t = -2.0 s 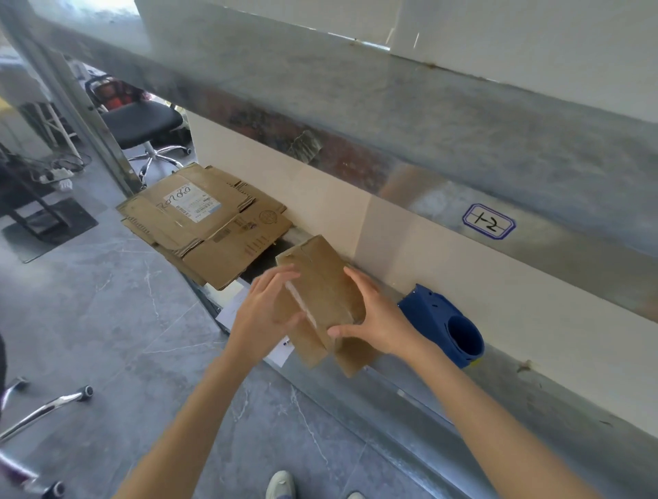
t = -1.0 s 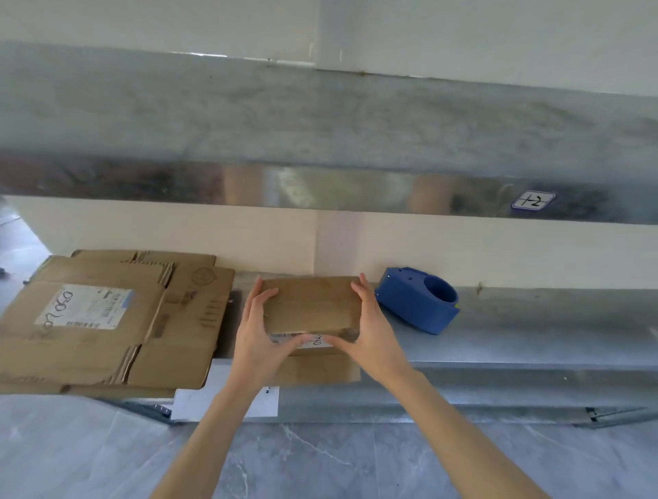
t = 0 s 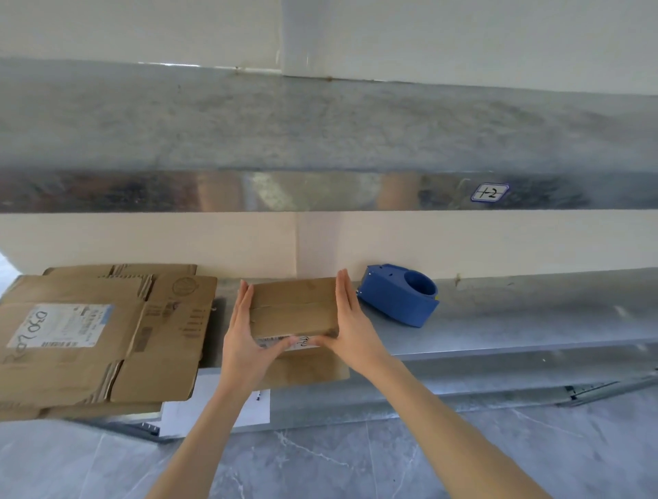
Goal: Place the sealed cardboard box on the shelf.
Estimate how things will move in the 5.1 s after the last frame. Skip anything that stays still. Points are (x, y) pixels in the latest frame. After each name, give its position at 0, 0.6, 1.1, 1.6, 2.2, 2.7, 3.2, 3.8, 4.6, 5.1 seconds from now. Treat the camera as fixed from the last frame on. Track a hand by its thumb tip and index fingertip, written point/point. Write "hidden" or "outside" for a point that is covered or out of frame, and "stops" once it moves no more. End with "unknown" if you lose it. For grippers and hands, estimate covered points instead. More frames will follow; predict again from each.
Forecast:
small cardboard box: (295, 322) (296, 324) (294, 322) (296, 323) (295, 323) (302, 326) (300, 323) (297, 308) (300, 325) (293, 327)
left hand: (299, 336)/(250, 281) (298, 336)/(257, 281) (292, 337)/(264, 283) (291, 324)/(275, 286) (291, 333)/(249, 278) (275, 366)/(247, 330) (276, 370)/(252, 337) (250, 352)/(234, 313) (265, 350)/(243, 313) (234, 356)/(247, 330)
right hand: (307, 337)/(343, 269) (308, 340)/(330, 272) (307, 337)/(312, 279) (310, 321)/(310, 286) (310, 326)/(321, 277) (328, 342)/(351, 294) (334, 350)/(349, 318) (358, 321)/(356, 298) (345, 341)/(360, 300) (336, 344)/(341, 302)

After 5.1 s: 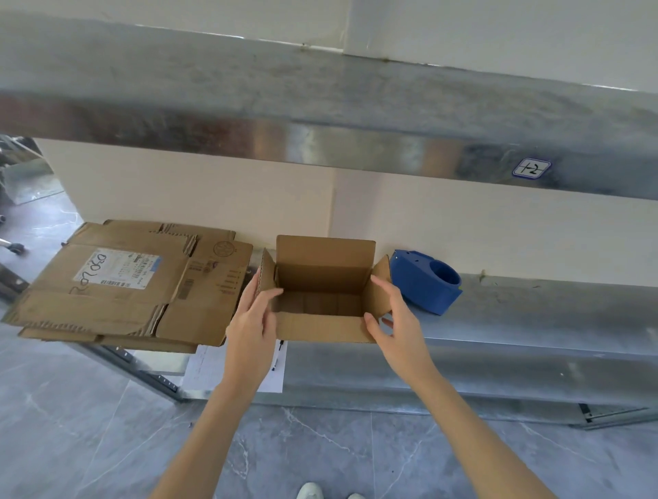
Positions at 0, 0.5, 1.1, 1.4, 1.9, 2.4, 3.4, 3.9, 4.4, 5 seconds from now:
small cardboard box: (323, 291) (314, 290) (391, 259) (551, 291) outside outside outside outside outside hidden
left hand: (267, 311)/(281, 289) (286, 327)/(264, 272) (352, 272)/(335, 235) (482, 291)/(480, 252) outside outside outside outside outside (626, 357)/(556, 318)
right hand: (361, 312)/(370, 273) (349, 325)/(369, 277) (431, 268)/(444, 246) (588, 300)/(594, 277) outside outside outside outside outside (602, 302)/(580, 249)

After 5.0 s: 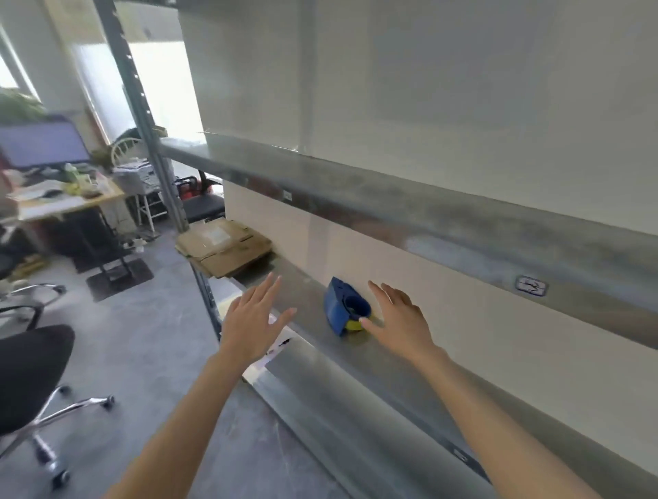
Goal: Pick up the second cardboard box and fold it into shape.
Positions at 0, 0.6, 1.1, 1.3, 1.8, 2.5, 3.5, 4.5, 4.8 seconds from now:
larger cardboard box with white and blue label: (223, 244) (223, 244) (223, 244) (223, 244) (223, 244) (219, 246) (254, 245) (268, 255) (266, 254)
left hand: (295, 306)/(279, 273) (198, 253)/(186, 233) (195, 226)/(189, 210) (199, 227)/(197, 211) (204, 229)/(207, 218) (203, 230)/(204, 220) (236, 239)/(233, 216) (239, 243)/(236, 220) (233, 244)/(237, 222)
right hand: (362, 316)/(373, 279) (243, 249)/(253, 228) (226, 226)/(239, 208) (231, 228)/(247, 212) (228, 252)/(253, 244) (220, 244)/(250, 245) (248, 272)/(284, 235) (287, 281)/(317, 250) (286, 277)/(302, 251)

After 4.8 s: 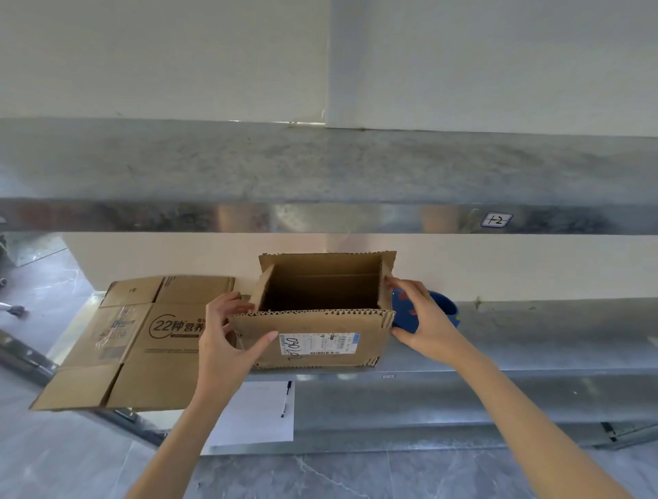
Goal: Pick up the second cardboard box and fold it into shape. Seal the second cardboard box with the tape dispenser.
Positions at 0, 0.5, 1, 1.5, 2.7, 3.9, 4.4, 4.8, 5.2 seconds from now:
larger cardboard box with white and blue label: (319, 312) (318, 318) (315, 321) (315, 319) (314, 327) (323, 328) stops
left hand: (277, 334)/(242, 292) (262, 314)/(235, 283) (264, 311)/(266, 279) (261, 315)/(264, 296) (280, 328)/(284, 306) (305, 328)/(302, 314) (305, 328)/(303, 313) (305, 327)/(304, 312) (282, 327)/(290, 311)
right hand: (385, 327)/(385, 280) (367, 308)/(379, 278) (366, 306)/(370, 274) (363, 308)/(359, 283) (354, 319)/(345, 301) (400, 298)/(405, 282) (418, 321)/(412, 283) (414, 324)/(407, 283) (420, 320)/(417, 282)

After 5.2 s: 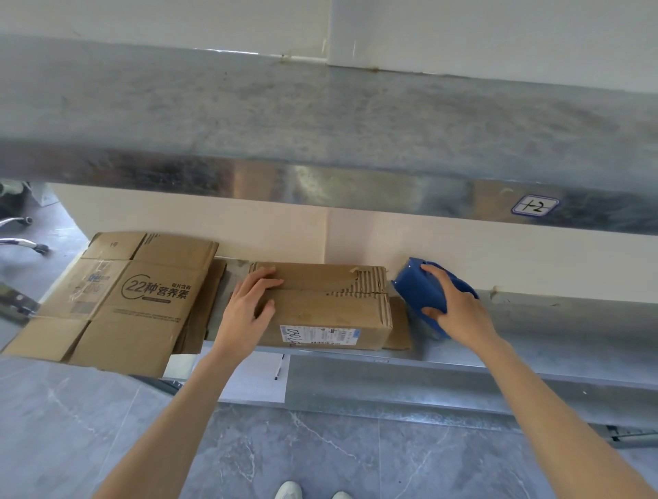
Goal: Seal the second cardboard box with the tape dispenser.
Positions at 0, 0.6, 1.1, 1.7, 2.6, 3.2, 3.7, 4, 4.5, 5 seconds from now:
larger cardboard box with white and blue label: (317, 307) (304, 310) (294, 312) (308, 309) stops
blue tape dispenser: (433, 295) (341, 279) (328, 281) (311, 285) (312, 286) (336, 286) (336, 287) (332, 287) (332, 278) (335, 277)
left hand: (270, 299)/(280, 284) (275, 300)/(281, 283) (271, 303)/(271, 270) (260, 281)/(262, 261) (263, 271)/(273, 268) (254, 294)/(241, 271) (255, 294)/(237, 272) (255, 298)/(235, 276) (256, 299)/(236, 278) (237, 274)/(236, 277)
right hand: (424, 307)/(426, 265) (336, 284)/(335, 238) (320, 284)/(310, 251) (304, 301)/(288, 259) (309, 304)/(285, 269) (334, 302)/(315, 265) (327, 296)/(311, 261) (314, 292)/(299, 260) (307, 283)/(295, 259) (311, 281)/(298, 259)

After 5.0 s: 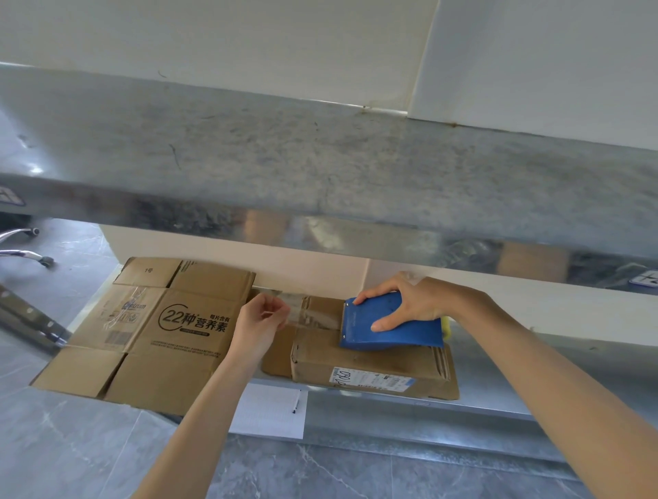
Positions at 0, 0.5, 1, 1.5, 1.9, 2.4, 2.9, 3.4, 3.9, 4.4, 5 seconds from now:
larger cardboard box with white and blue label: (367, 352) (367, 352) (367, 352) (367, 352) (367, 352) (359, 353) (361, 351) (373, 356) (384, 354) (388, 355) (393, 355)
blue tape dispenser: (394, 321) (392, 321) (392, 321) (391, 321) (391, 320) (392, 320) (394, 323) (426, 326) (516, 347) (533, 353) (508, 357)
left hand: (283, 310)/(284, 313) (286, 321)/(286, 323) (294, 328)/(288, 319) (296, 321)/(291, 320) (292, 326)/(288, 317) (323, 319)/(326, 294) (334, 321)/(334, 296) (333, 312)/(334, 292) stops
right hand: (367, 323)/(351, 299) (368, 324)/(353, 300) (369, 324)/(354, 300) (369, 325)/(353, 301) (367, 325)/(353, 299) (364, 322)/(351, 299) (369, 324)/(353, 299) (407, 325)/(387, 298) (500, 348)/(477, 317) (518, 357)/(493, 325) (485, 359)/(463, 329)

